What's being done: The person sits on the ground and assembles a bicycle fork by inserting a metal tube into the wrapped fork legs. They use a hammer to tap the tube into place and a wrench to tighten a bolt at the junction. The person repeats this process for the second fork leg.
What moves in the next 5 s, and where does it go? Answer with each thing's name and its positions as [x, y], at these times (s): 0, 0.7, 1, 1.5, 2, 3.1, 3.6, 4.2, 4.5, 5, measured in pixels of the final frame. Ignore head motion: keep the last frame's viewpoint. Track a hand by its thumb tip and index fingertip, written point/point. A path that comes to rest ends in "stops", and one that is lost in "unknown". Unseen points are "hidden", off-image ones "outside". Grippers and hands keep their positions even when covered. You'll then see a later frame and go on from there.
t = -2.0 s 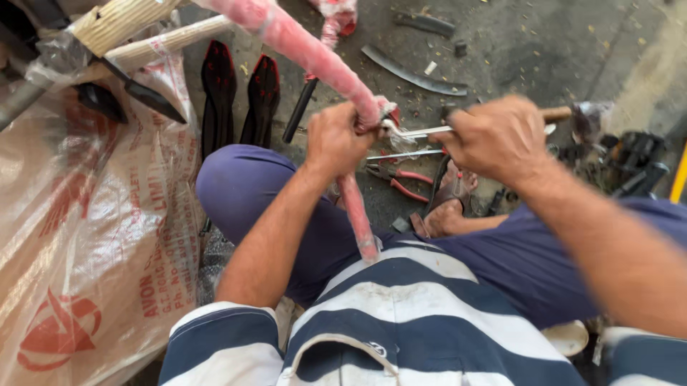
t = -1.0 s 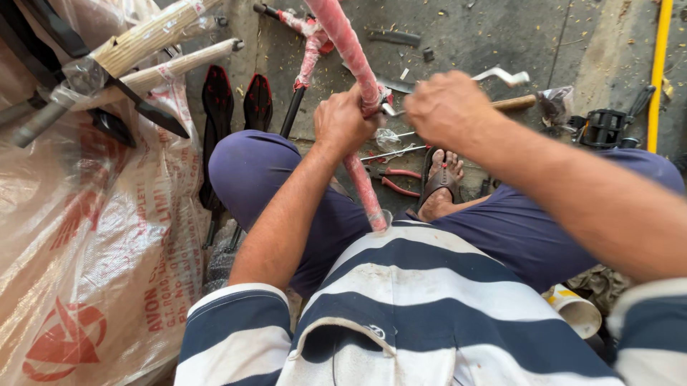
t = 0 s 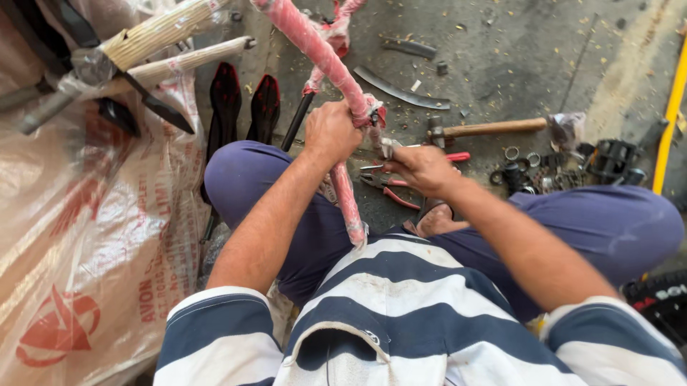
pink plastic-wrapped bicycle fork: [365, 112] [375, 121] [369, 131] [373, 122] [381, 114] [366, 118] [372, 110] [409, 97] [470, 147] [492, 144]
silver offset wrench: [403, 162] [465, 115] [425, 153] [406, 156] [465, 120] [417, 141] [412, 159] [396, 168] stops
left hand: [359, 127]/[361, 111] [378, 130]/[379, 111] [375, 142]/[361, 141] [367, 134]/[370, 124] [379, 123]/[379, 113] [365, 133]/[366, 123] [376, 131]/[374, 110] [423, 113]/[433, 102] [454, 143]/[473, 114] [371, 145]/[360, 134]
right hand: [381, 161]/[382, 155] [414, 141]/[422, 140] [433, 166]/[461, 162] [381, 156]/[387, 142] [423, 146]/[424, 141] [406, 148]/[429, 148] [380, 184]/[381, 177] [429, 159]/[434, 103] [537, 110]/[489, 97] [527, 67]/[504, 87]

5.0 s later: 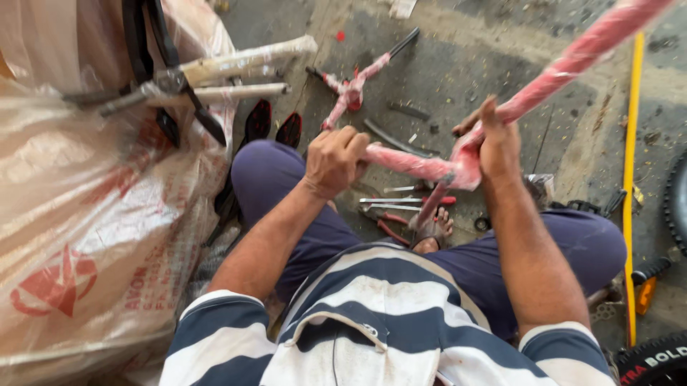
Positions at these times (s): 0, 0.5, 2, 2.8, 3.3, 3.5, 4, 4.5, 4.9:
pink plastic-wrapped bicycle fork: [466, 163] [428, 181] [375, 121] [472, 120] [480, 143] [475, 158] [507, 164] [470, 156] [466, 129]
left hand: [371, 154]/[363, 142] [387, 205]/[379, 196] [388, 170]/[395, 150] [378, 132]/[370, 99] [366, 112]/[372, 106] [312, 79]/[320, 77] [388, 112]/[376, 85] [409, 156]/[405, 147] [433, 127]/[428, 124]
right hand: [490, 110]/[476, 126] [419, 146]/[426, 143] [351, 122]/[354, 103] [497, 50]/[492, 60] [520, 81]/[511, 93] [533, 96]/[530, 114] [574, 101]/[559, 120] [501, 79]/[503, 109] [497, 42]/[503, 70]

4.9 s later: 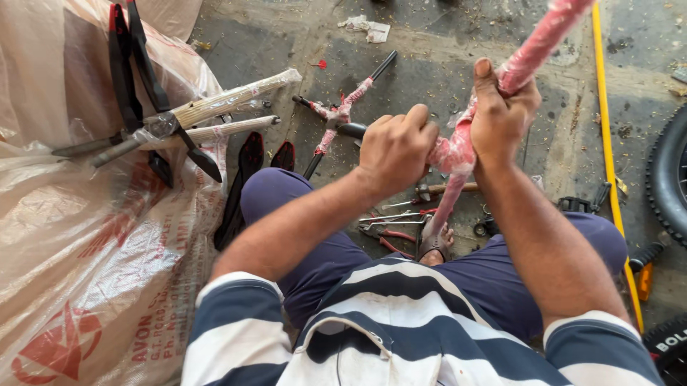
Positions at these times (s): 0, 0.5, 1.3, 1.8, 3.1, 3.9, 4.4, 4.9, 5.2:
pink plastic-wrapped bicycle fork: [459, 146] [480, 157] [490, 184] [488, 194] [519, 177] [516, 200] [535, 204] [548, 198] [548, 203]
left hand: [428, 146]/[422, 144] [403, 91]/[398, 77] [405, 198]/[412, 168] [396, 201]/[393, 184] [409, 195]/[411, 174] [425, 235]/[431, 227] [441, 217]/[448, 207] [441, 201]/[456, 194] [428, 203]/[440, 195]
right hand: [479, 65]/[487, 89] [493, 81]/[498, 94] [511, 109]/[508, 124] [508, 124]/[507, 137] [621, 168]/[569, 147] [631, 205]/[568, 179] [663, 207]/[591, 189] [680, 212]/[601, 191] [678, 214]/[605, 189]

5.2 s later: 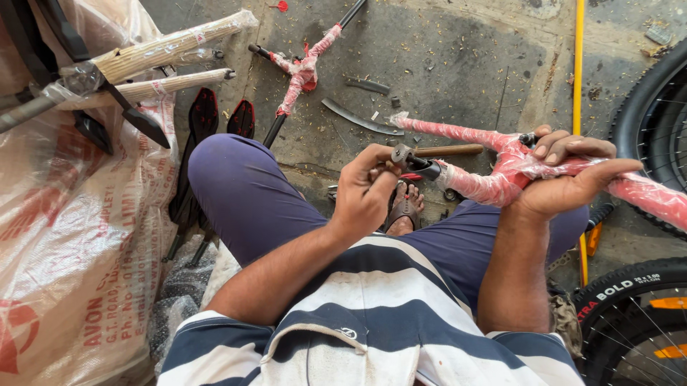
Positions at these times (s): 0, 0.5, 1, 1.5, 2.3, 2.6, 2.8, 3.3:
pink plastic-wrapped bicycle fork: [515, 166] [506, 167] [504, 166] [495, 172] [499, 175] [472, 170] [452, 171] [436, 171]
left hand: [394, 169]/[407, 160] [394, 160]/[402, 159] [389, 167]/[397, 165] [423, 192]/[428, 148] [409, 208]/[428, 175] [381, 165]/[379, 153] [388, 182]/[382, 168] [368, 197]/[357, 178]
right hand: [638, 177]/[572, 152] [621, 160]/[563, 146] [607, 157]/[561, 145] [586, 178]/[547, 159] [604, 144]/[553, 143] [550, 116]/[511, 130] [496, 108]/[475, 125] [452, 104]/[446, 117]

